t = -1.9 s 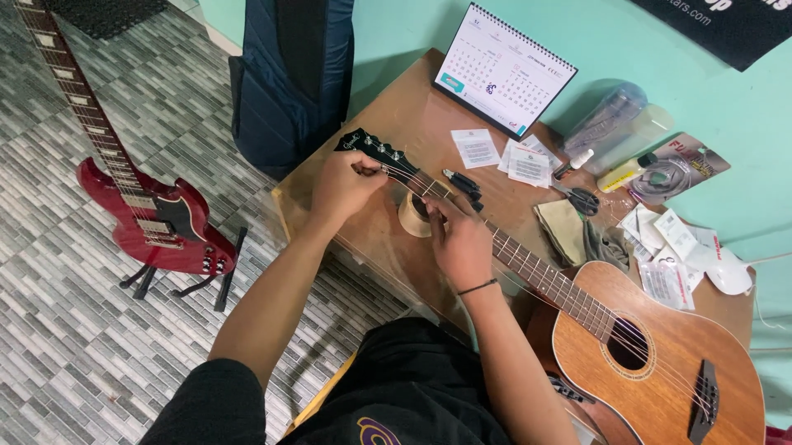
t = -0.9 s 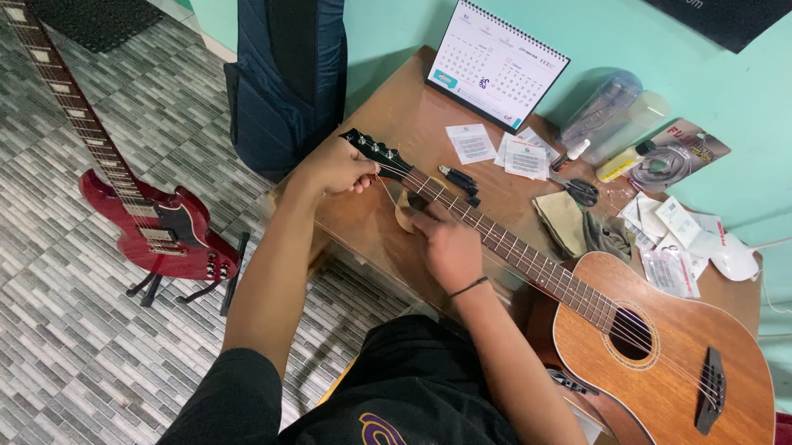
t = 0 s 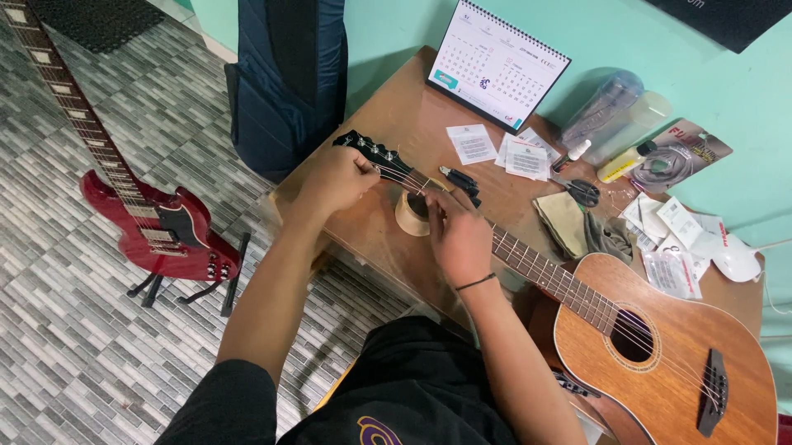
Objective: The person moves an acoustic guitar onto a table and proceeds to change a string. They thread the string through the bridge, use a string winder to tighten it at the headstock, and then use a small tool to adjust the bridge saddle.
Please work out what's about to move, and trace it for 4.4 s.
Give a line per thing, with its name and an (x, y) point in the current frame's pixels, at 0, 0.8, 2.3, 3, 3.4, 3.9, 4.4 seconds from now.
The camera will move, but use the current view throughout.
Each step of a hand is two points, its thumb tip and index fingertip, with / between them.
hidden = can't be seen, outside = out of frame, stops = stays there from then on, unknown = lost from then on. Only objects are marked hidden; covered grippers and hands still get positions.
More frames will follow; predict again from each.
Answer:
loose guitar string: (526, 272) (527, 276) (527, 273) (529, 276) (528, 275) (529, 273) (552, 282)
left hand: (382, 180)/(376, 181) (382, 185)/(379, 171) (397, 159)/(392, 162) (382, 159)/(379, 166) (385, 152)/(383, 155) (388, 150)/(386, 151) (419, 142)/(410, 128)
right hand: (433, 204)/(426, 199) (440, 189)/(434, 191) (435, 197)/(432, 196) (436, 199)/(432, 198) (430, 204)/(427, 201) (438, 203)/(437, 202) (463, 197)/(459, 193)

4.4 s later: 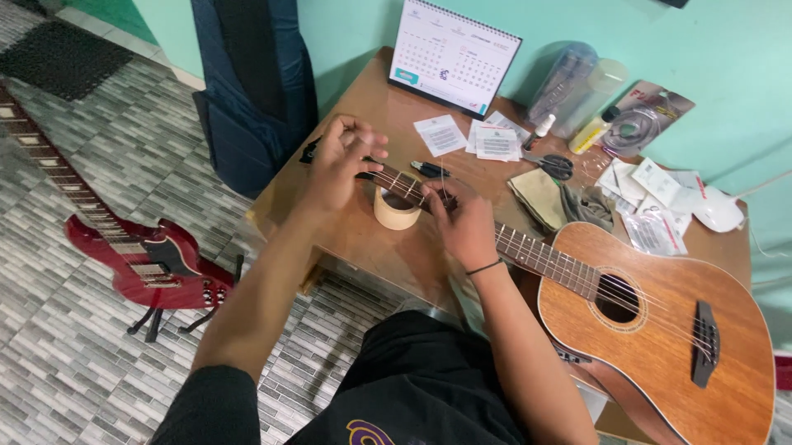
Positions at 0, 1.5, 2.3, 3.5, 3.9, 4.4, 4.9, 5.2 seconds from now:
black string winder: (431, 169) (431, 169) (431, 169) (431, 169) (431, 169) (437, 171) (444, 173) (526, 171)
loose guitar string: (526, 262) (570, 266) (531, 279) (518, 306) (505, 278) (527, 329) (521, 326) (543, 333)
left hand: (378, 144)/(367, 132) (534, 225)/(508, 220) (642, 343)/(650, 329) (440, 178)/(446, 171) (444, 182)/(440, 178) (422, 189)/(437, 181) (434, 180)/(437, 171) (516, 184)/(520, 165)
right hand: (429, 192)/(425, 188) (675, 326)/(676, 321) (651, 335)/(654, 326) (668, 335)/(676, 325) (570, 253)/(571, 247) (497, 224)/(493, 219) (497, 219)/(496, 211) (559, 213)/(567, 195)

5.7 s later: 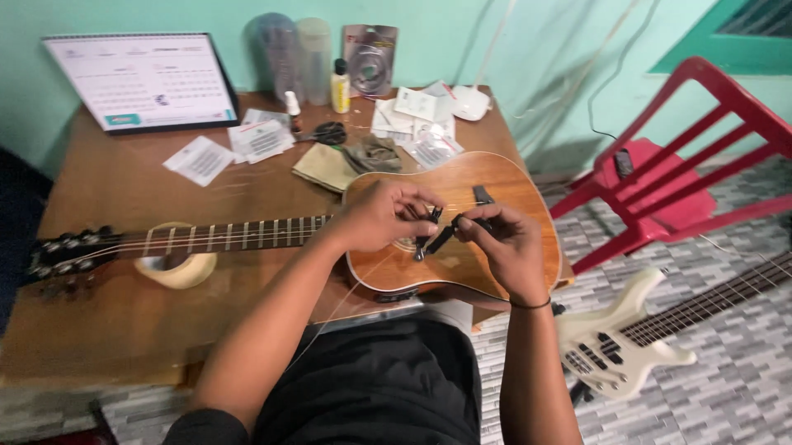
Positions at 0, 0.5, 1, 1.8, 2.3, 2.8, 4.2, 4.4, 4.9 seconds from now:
black string winder: (436, 237) (479, 238) (495, 249) (472, 228) (483, 222) (497, 218) (486, 223) (518, 224) (520, 236)
left hand: (434, 231)/(438, 200) (463, 200)/(459, 187) (474, 215)/(493, 211) (471, 213)/(482, 226) (471, 235)/(470, 230) (474, 227)/(473, 225) (484, 231)/(480, 236) (495, 238)/(489, 239) (500, 253)/(492, 247)
right hand: (459, 222)/(463, 213) (518, 256)/(528, 249) (475, 309)/(471, 286) (489, 283)/(480, 266) (535, 236)/(537, 231) (518, 226)/(518, 219) (518, 231)/(517, 222) (526, 228)/(521, 225) (530, 238)/(528, 247)

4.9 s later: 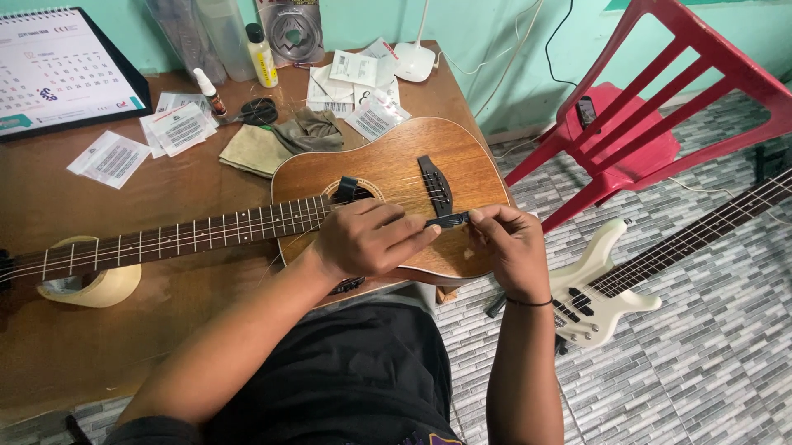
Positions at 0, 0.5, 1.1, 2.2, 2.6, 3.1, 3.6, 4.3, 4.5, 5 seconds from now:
black string winder: (439, 222) (423, 227) (427, 206) (433, 203) (434, 197) (434, 196) (439, 200) (438, 200) (440, 200) (349, 201)
left hand: (433, 237)/(425, 230) (424, 236)/(424, 221) (413, 211)/(406, 216) (416, 209)/(409, 206) (419, 202)/(407, 200) (420, 200)/(411, 199) (414, 195)/(413, 197) (419, 206)/(413, 213) (409, 198)/(413, 202) (411, 193)/(416, 202)
right hand: (471, 214)/(470, 224) (460, 213)/(461, 220) (470, 203)/(471, 199) (468, 205)/(469, 201) (469, 204)/(470, 200) (466, 206)/(465, 198) (465, 207)/(462, 198) (459, 214)/(455, 205) stops

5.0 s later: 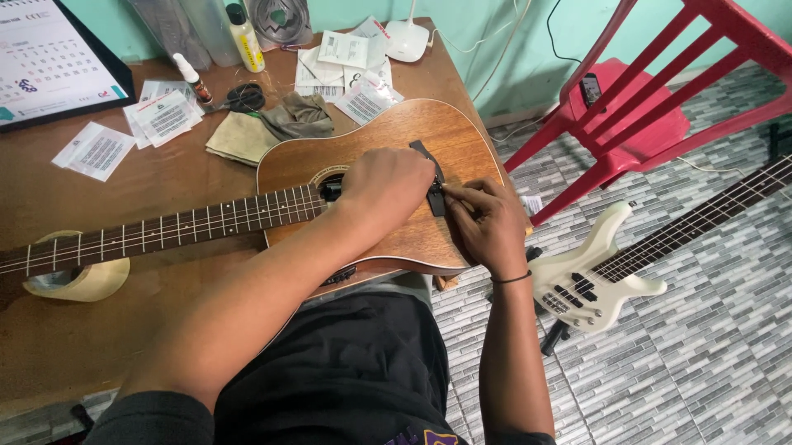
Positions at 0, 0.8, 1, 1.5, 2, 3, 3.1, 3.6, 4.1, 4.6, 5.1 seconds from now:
black string winder: (332, 188) (333, 179) (329, 197) (416, 171) (259, 111) (167, 154) stops
small thin green-handled tool: hidden hidden hidden hidden hidden hidden (243, 113) (248, 106) (325, 115) (451, 200) (458, 200)
left hand: (400, 178)/(405, 187) (405, 170)/(406, 187) (397, 180)/(403, 189) (396, 180)/(398, 179) (247, 127)/(252, 111) (228, 132)/(230, 127) (228, 120)/(231, 115) (231, 117)/(233, 115) (322, 119)/(320, 104) (434, 188)/(436, 163) (426, 190)/(431, 182)
right hand: (449, 199)/(443, 188) (449, 197)/(443, 188) (447, 197)/(442, 188) (414, 183)/(414, 165) (283, 117)/(279, 109) (265, 121)/(273, 116) (259, 118)/(269, 113) (265, 108)/(262, 101) (339, 125)/(336, 119) (461, 214)/(460, 203) (466, 214)/(458, 200)

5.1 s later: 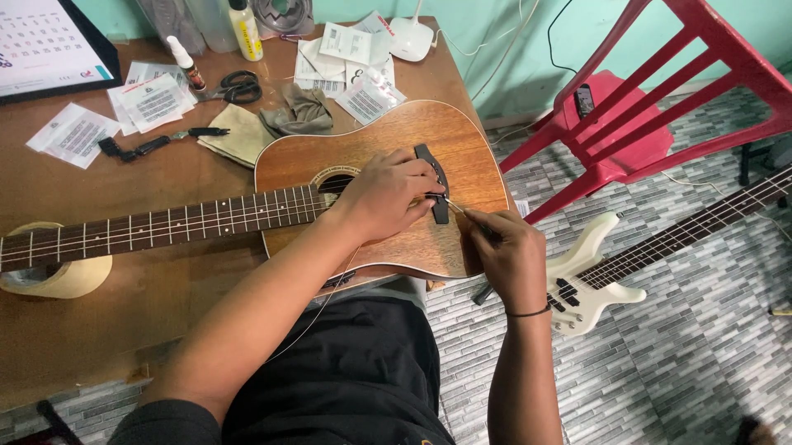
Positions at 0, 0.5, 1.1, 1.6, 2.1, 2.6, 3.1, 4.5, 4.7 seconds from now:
small thin green-handled tool: (463, 213) (455, 215) hidden hidden (420, 193) (434, 194) hidden hidden hidden
left hand: (431, 200)/(435, 193) (431, 199)/(437, 193) (422, 210)/(430, 197) (423, 251)/(442, 218) (429, 193)/(431, 196) (439, 199)/(443, 181) (420, 199)/(420, 198) (426, 198)/(423, 208) (425, 194)/(421, 205)
right hand: (470, 226)/(463, 212) (454, 228)/(447, 220) (445, 222)/(453, 207) (442, 224)/(470, 207) (462, 212)/(480, 206) (459, 188)/(455, 193) (471, 184)/(471, 180) (443, 210)/(439, 196) (445, 212)/(441, 198)

